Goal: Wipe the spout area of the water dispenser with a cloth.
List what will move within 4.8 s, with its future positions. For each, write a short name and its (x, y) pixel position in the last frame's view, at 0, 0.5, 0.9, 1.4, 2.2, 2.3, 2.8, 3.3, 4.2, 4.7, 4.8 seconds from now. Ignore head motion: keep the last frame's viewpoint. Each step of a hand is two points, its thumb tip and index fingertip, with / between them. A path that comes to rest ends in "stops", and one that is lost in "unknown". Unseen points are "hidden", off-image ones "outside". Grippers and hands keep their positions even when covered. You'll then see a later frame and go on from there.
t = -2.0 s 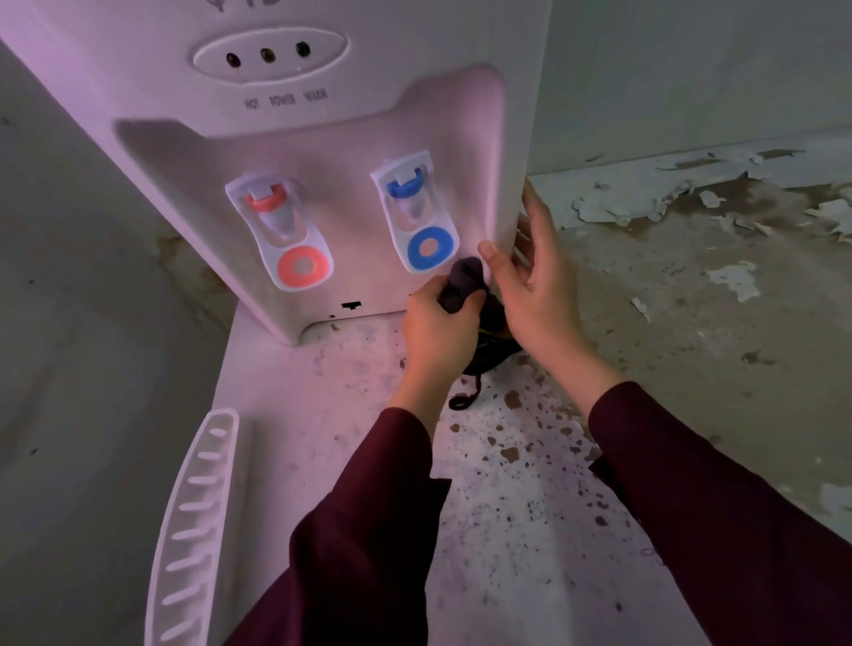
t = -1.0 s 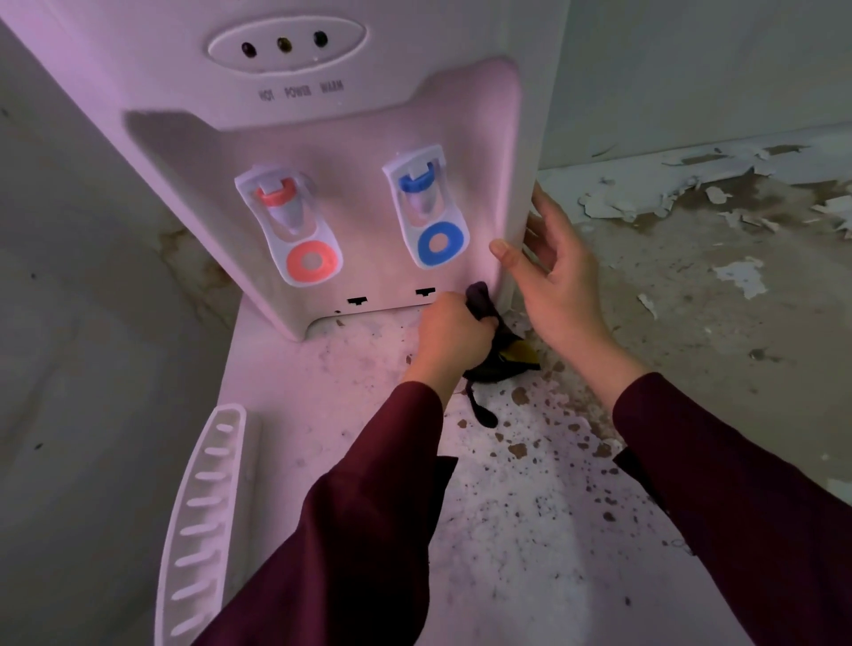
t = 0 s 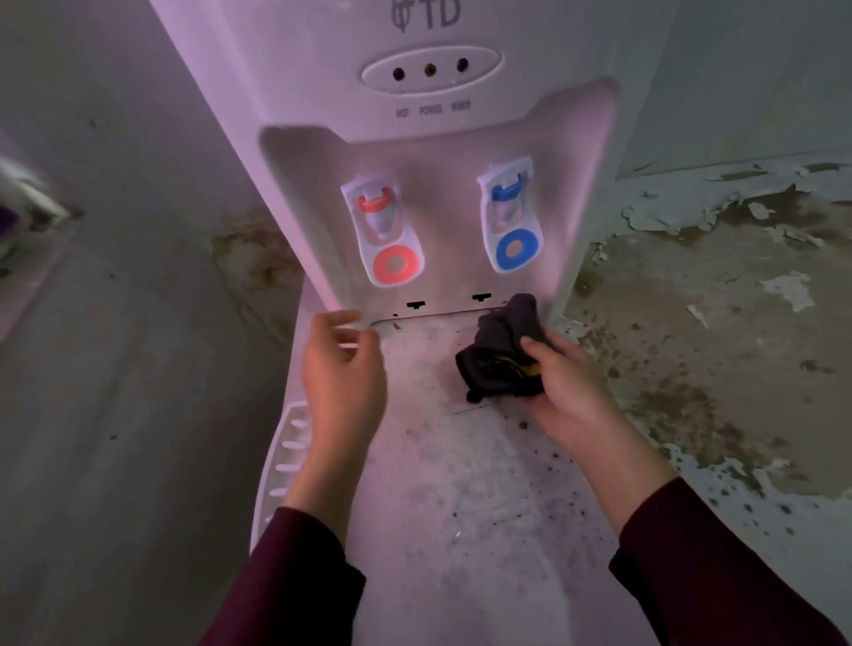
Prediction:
dark gray and yellow cloth: (503, 352) (475, 319) (402, 334) (430, 333) (343, 352) (353, 361) (366, 383) (342, 365) (394, 322) (357, 329) (353, 336)
left hand: (362, 325)/(358, 307) (353, 276)/(324, 260) (343, 277)/(312, 254) (343, 276)/(311, 254) (342, 276)/(314, 254) (343, 277)/(313, 253) (352, 275)/(319, 256) (339, 270)/(319, 269) stops
right hand: (521, 338)/(517, 312) (480, 297)/(507, 297) (414, 313)/(414, 316) (440, 322)/(452, 303) (355, 329)/(361, 336) (358, 335)/(367, 341) (356, 348)/(360, 358) (343, 340)/(349, 336) (405, 298)/(420, 305) (362, 308)/(381, 307) (356, 291)/(378, 303)

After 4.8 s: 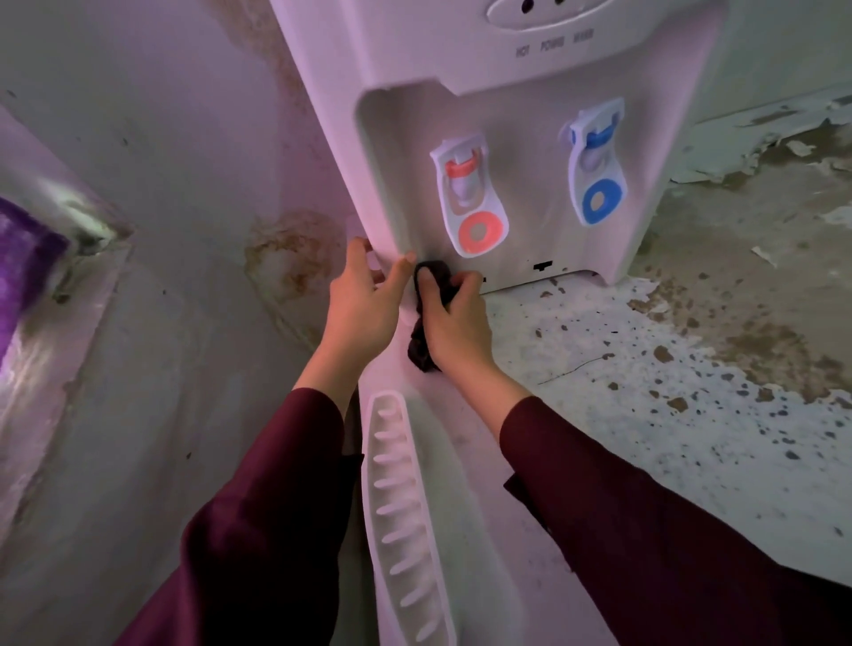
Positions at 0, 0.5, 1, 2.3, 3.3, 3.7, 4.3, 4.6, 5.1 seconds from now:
dark gray and yellow cloth: (423, 320) (498, 299) (452, 298) (450, 346) (597, 258) (605, 274) (615, 277) (729, 308) (569, 302)
left hand: (407, 248)/(389, 259) (407, 249)/(388, 251) (407, 248)/(390, 254) (419, 272)/(385, 282) (604, 278)/(590, 237) (600, 280)/(604, 271) (611, 273)/(611, 279) (704, 301)/(719, 299) (558, 308)/(556, 283)
right hand: (424, 273)/(442, 284) (523, 266)/(537, 268) (464, 282)/(482, 274) (455, 339)/(456, 310) (613, 202)/(628, 160) (615, 212)/(623, 166) (620, 213)/(623, 161) (618, 211)/(619, 165) (625, 271)/(635, 248)

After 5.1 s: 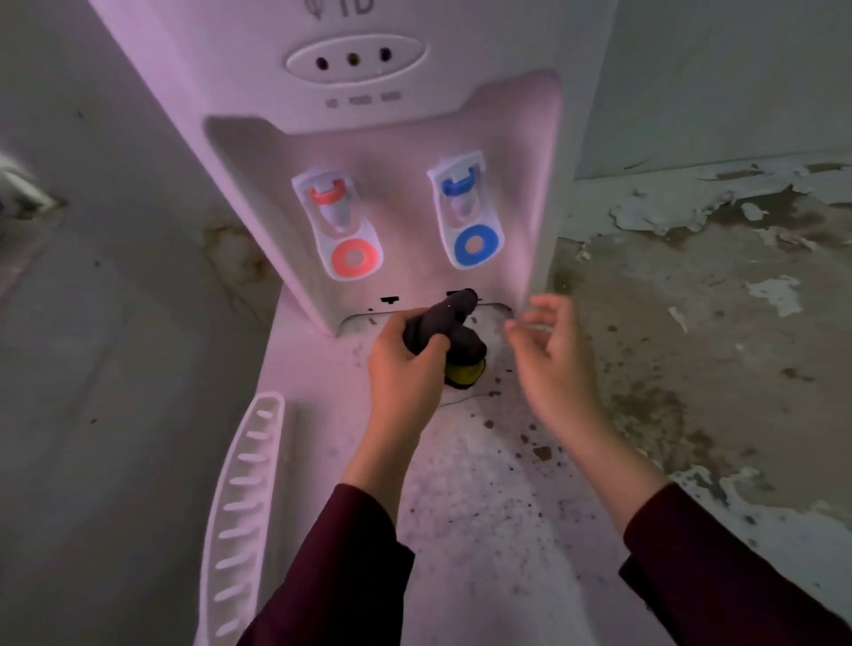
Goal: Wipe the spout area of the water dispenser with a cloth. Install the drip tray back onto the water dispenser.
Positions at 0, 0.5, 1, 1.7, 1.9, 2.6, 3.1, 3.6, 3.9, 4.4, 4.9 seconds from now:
dark gray and yellow cloth: (450, 337) (381, 358) (362, 388) (356, 365) (378, 348) (425, 327) (524, 403) (748, 512) (728, 536) (752, 536) (752, 536)
left hand: (438, 341)/(440, 316) (280, 338)/(287, 314) (273, 244)/(256, 211) (274, 242)/(260, 219) (275, 243)/(262, 221) (273, 242)/(265, 223) (489, 410)/(474, 389) (707, 475)/(721, 466) (715, 501)/(716, 467) (316, 548)/(237, 494) (271, 548)/(208, 494)
right hand: (507, 315)/(525, 294) (349, 329)/(367, 305) (320, 350)/(322, 346) (328, 329)/(321, 330) (357, 307)/(355, 308) (434, 293)/(428, 304) (535, 368)/(513, 342) (769, 538)/(831, 499) (764, 606)/(827, 549) (472, 534)/(468, 483) (362, 589)/(354, 531)

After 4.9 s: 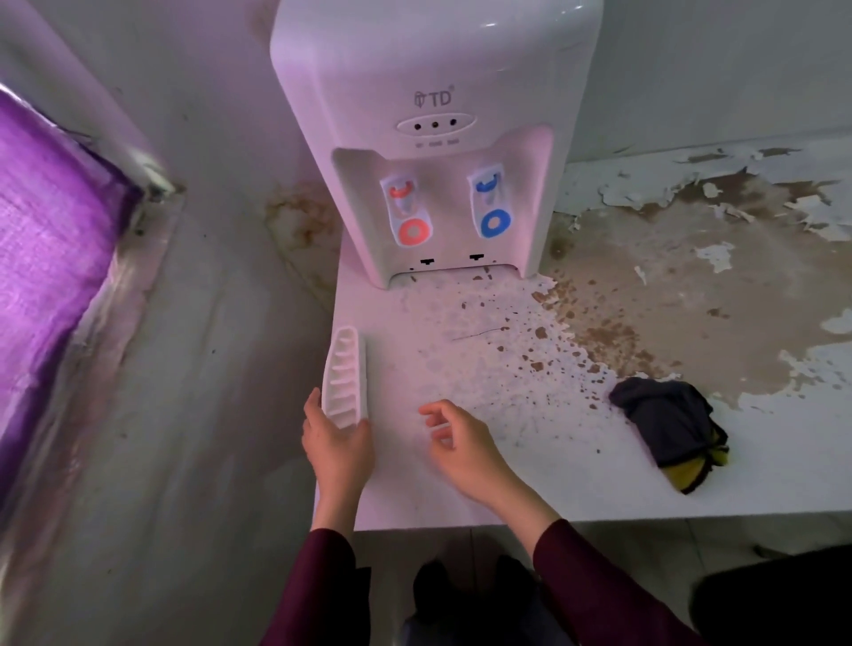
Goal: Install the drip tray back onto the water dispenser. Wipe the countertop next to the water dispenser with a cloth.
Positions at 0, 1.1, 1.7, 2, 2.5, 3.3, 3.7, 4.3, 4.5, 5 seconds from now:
dark gray and yellow cloth: (674, 429) (674, 429) (674, 429) (674, 429) (674, 429) (674, 429) (645, 400) (575, 428) (561, 415) (579, 423)
white slotted drip tray: (345, 397) (459, 279) (453, 270) stops
left hand: (364, 420)/(319, 389) (406, 284)/(407, 294) (404, 271)/(406, 288) (404, 270)/(406, 286) (402, 274)/(403, 291) (484, 321)/(464, 306) (599, 400)/(578, 375) (552, 392)/(558, 414) (508, 391)/(517, 399) (576, 461)/(580, 418)
right hand: (426, 437)/(418, 407) (501, 273)/(503, 271) (495, 257)/(495, 266) (493, 260)/(494, 271) (493, 262)/(496, 277) (556, 358)/(560, 343) (669, 399)/(666, 389) (586, 427)/(595, 407) (592, 432)/(607, 428) (583, 386)/(560, 405)

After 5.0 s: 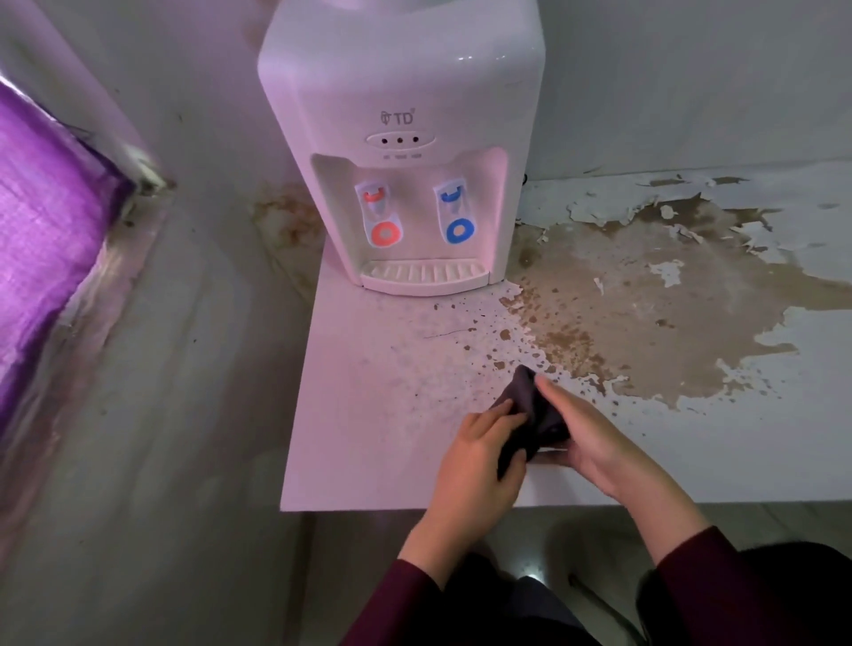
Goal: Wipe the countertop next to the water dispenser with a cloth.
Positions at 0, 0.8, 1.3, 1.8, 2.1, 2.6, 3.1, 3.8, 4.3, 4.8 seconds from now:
dark gray and yellow cloth: (530, 418) (471, 387) (469, 451) (434, 406) (313, 447) (311, 382) (320, 310) (402, 348) (478, 363) (458, 354)
left hand: (519, 448)/(526, 411) (299, 442)/(306, 450) (297, 442)/(309, 450) (299, 445)/(312, 443) (289, 446)/(300, 435) (307, 407)/(309, 394) (321, 373)/(302, 352) (323, 378)/(307, 349) (349, 378)/(346, 355) (369, 360)/(365, 339)
right hand: (529, 382)/(511, 399) (457, 404)/(474, 364) (477, 487)/(472, 442) (418, 430)/(436, 393) (298, 492)/(305, 450) (321, 409)/(311, 375) (319, 332)/(321, 301) (398, 377)/(403, 343) (476, 380)/(496, 345) (465, 386)/(461, 347)

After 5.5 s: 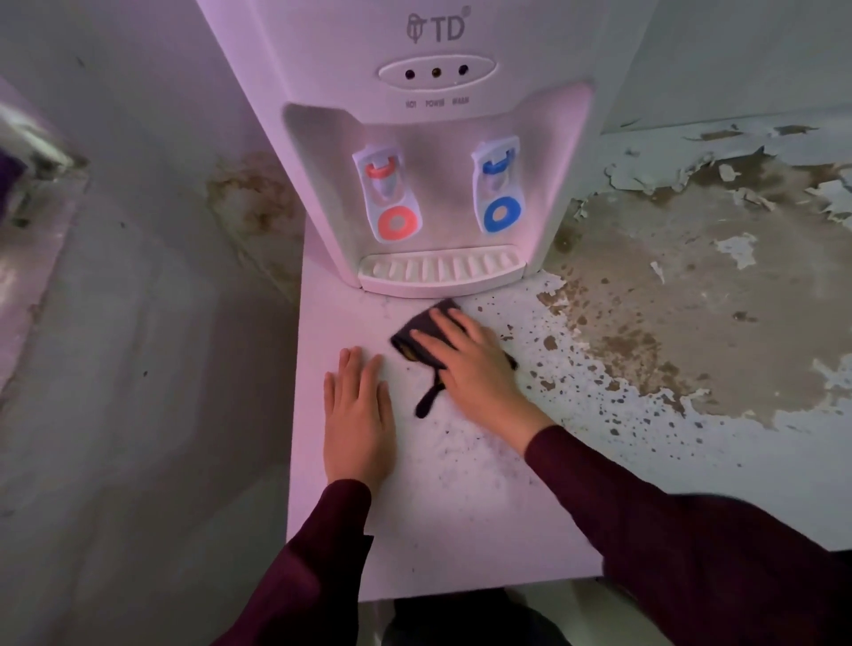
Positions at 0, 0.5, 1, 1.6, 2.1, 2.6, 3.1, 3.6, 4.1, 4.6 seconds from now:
dark gray and yellow cloth: (426, 336) (351, 378) (482, 387) (565, 441) (557, 432) (517, 461) (304, 491) (343, 434) (333, 320) (407, 374)
left hand: (378, 384)/(374, 356) (332, 404)/(334, 366) (380, 451)/(375, 417) (389, 456)/(385, 428) (386, 457)/(385, 430) (371, 459)/(382, 429) (256, 516)/(274, 478) (313, 454)/(319, 424) (357, 432)/(336, 403) (360, 429)/(349, 399)
right hand: (441, 363)/(418, 327) (342, 431)/(317, 393) (486, 409)/(468, 379) (574, 475)/(556, 434) (570, 468)/(548, 432) (510, 499)/(501, 455) (308, 528)/(283, 475) (373, 451)/(332, 437) (344, 334)/(324, 308) (419, 384)/(406, 354)

